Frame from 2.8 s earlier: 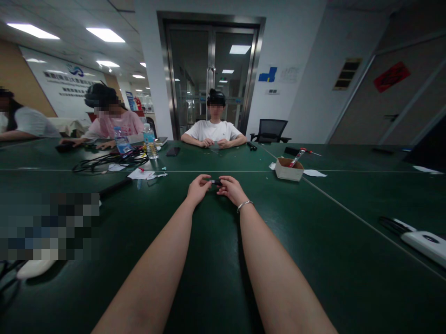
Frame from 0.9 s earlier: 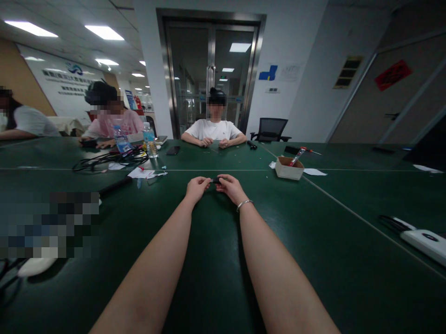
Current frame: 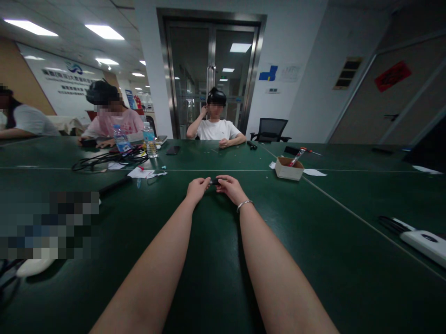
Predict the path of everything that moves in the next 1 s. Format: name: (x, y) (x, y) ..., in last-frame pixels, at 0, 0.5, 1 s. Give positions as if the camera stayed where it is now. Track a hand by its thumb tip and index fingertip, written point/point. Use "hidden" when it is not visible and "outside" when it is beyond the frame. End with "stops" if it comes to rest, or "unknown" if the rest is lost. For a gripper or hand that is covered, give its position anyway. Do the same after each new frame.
left hand: (210, 178)/(209, 186) (211, 180)/(210, 177) (210, 179)/(209, 176)

